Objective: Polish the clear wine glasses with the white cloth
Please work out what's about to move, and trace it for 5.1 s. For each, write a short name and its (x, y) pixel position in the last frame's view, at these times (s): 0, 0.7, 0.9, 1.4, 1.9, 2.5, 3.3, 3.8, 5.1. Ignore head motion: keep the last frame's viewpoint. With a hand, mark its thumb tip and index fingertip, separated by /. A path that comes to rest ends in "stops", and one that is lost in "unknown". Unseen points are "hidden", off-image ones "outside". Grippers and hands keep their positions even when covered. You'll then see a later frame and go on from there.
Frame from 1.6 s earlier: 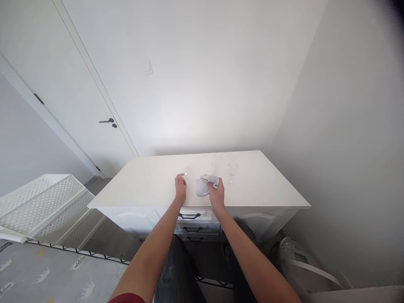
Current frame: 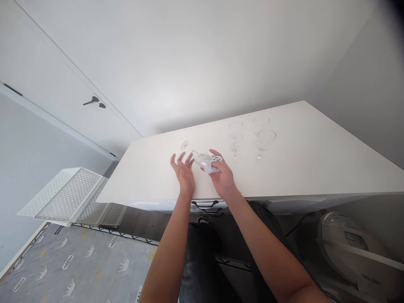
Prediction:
white cloth: (208, 162) (200, 171) (199, 168) (204, 174) (192, 173) (207, 179) (200, 178) (198, 183) (192, 199)
clear wine glass: (199, 157) (189, 167) (188, 169) (196, 178) (178, 179) (200, 181) (196, 179) (185, 176) (176, 182)
left hand: (180, 161)/(180, 152) (178, 154)/(185, 163) (178, 161)/(184, 164) (193, 189)/(188, 195) (186, 184)/(193, 193) (208, 190)/(202, 203) (204, 184)/(209, 199) (198, 176)/(204, 179) (175, 177)/(179, 171)
right hand: (213, 163)/(212, 151) (206, 168)/(198, 156) (199, 170)/(200, 154) (204, 169)/(198, 161) (205, 169)/(190, 164) (207, 162)/(194, 171) (202, 164)/(192, 175) (193, 181)/(190, 184) (191, 197)/(189, 195)

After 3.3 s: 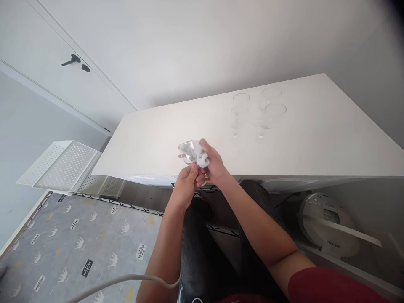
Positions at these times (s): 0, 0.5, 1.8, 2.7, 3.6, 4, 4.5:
white cloth: (196, 154) (193, 160) (186, 174) (197, 169) (202, 155) (215, 151) (219, 179)
clear wine glass: (191, 155) (179, 151) (169, 156) (182, 170) (186, 158) (167, 153) (211, 146)
left hand: (199, 160)/(203, 175) (193, 152)/(200, 156) (167, 150)/(172, 145) (204, 178)/(181, 155) (210, 162)/(187, 144) (186, 153)/(164, 141) (229, 147)/(212, 134)
right hand: (198, 139)/(187, 151) (187, 157)/(184, 160) (184, 171)/(182, 170) (192, 146)/(190, 160) (197, 146)/(193, 153) (204, 144)/(205, 157) (224, 175)/(215, 167)

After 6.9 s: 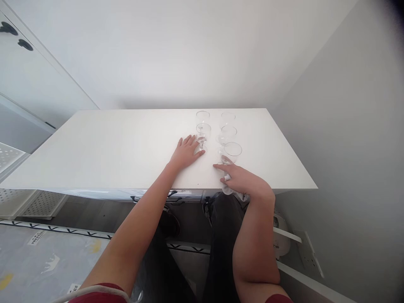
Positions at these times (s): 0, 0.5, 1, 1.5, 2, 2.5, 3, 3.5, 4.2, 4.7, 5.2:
white cloth: (230, 189) (232, 188) (230, 189) (231, 191) (258, 173) (250, 156) (244, 155) (244, 155) (241, 156) (240, 155) hidden
left hand: (204, 151)/(202, 140) (203, 152)/(202, 142) (203, 152)/(202, 141) (203, 152)/(202, 141) (198, 146)/(201, 141) (182, 144)/(186, 148) (183, 146)/(184, 140) (185, 154)/(180, 144) (185, 154)/(180, 144) (185, 155)/(181, 144) (177, 152)/(167, 164)
right hand: (224, 179)/(215, 165) (225, 177)/(217, 165) (227, 180)/(217, 168) (227, 182)/(216, 171) (253, 164)/(251, 168) (246, 153)/(246, 157) (243, 154)/(239, 151) (243, 153)/(240, 151) (241, 155)/(237, 149) (241, 155)/(237, 149) (241, 156)/(240, 154)

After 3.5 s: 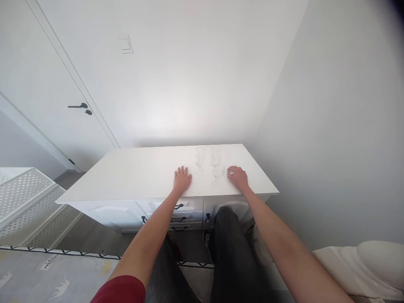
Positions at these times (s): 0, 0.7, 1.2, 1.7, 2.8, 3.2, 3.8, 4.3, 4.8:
white cloth: (231, 173) (229, 175) (228, 174) hidden (239, 180) (241, 180) (240, 181) hidden hidden
left hand: (190, 174)/(186, 168) (190, 175)/(186, 168) (190, 175)/(187, 168) (185, 172)/(179, 180) (179, 174)/(169, 182) (180, 175)/(170, 182) (180, 175)/(170, 182) (185, 169)/(182, 172) (197, 174)/(197, 165)
right hand: (230, 172)/(228, 171) (229, 174)/(226, 170) (229, 173)/(226, 170) (229, 173)/(229, 173) (230, 186)/(229, 185) (228, 188)/(229, 186) (228, 185)/(229, 184) (227, 175)/(225, 172) (218, 184)/(215, 173)

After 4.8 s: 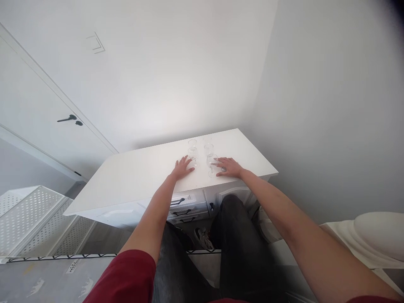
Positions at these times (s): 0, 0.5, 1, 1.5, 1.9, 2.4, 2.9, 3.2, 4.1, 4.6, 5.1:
clear wine glass: (211, 162) (210, 162) (209, 160) (191, 162) (167, 167) (150, 167) (150, 166) (148, 170) stops
clear wine glass: (193, 155) (195, 152) (195, 152) (170, 162) (145, 170) (137, 169) (137, 168) (136, 172) stops
clear wine glass: (193, 144) (193, 144) (194, 145) (169, 154) (148, 160) (138, 160) (137, 160) (136, 164) stops
clear wine glass: (209, 151) (209, 151) (205, 150) (188, 152) (163, 157) (147, 158) stops
clear wine glass: (208, 141) (208, 141) (208, 141) (208, 141) (208, 141) (208, 141) (208, 141) (208, 141) (205, 146) (172, 157) (157, 161)
left hand: (194, 168)/(194, 159) (196, 163)/(197, 155) (196, 164)/(198, 157) (173, 173)/(177, 166) (152, 179)/(158, 171) (144, 178)/(149, 170) (142, 178)/(147, 170) (135, 181)/(137, 174) (134, 181)/(130, 179) stops
right hand: (216, 175)/(211, 164) (210, 174)/(205, 165) (207, 172)/(203, 163) (191, 174)/(188, 166) (168, 178)/(167, 172) (153, 179)/(154, 173) (152, 178)/(154, 172) (160, 180)/(159, 173) (204, 161)/(204, 154) (177, 172)/(175, 167) (163, 175)/(161, 171)

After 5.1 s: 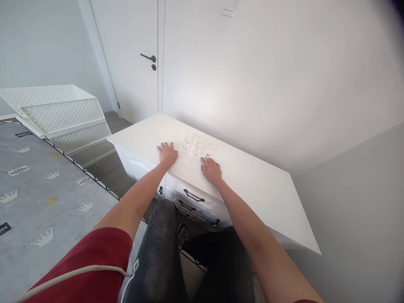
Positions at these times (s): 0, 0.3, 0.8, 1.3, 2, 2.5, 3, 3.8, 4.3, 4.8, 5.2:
white cloth: hidden hidden hidden hidden (307, 220) (297, 214) (286, 207) (220, 161) (222, 165) (230, 165) (236, 168)
clear wine glass: (197, 151) (197, 151) (197, 151) (197, 151) (197, 151) (197, 151) (197, 151) (197, 151) (197, 151) (203, 154) (228, 163)
right hand: (203, 165)/(201, 159) (205, 168)/(202, 162) (247, 188)/(245, 181) (273, 201)/(271, 193) (286, 204)/(290, 203) unknown

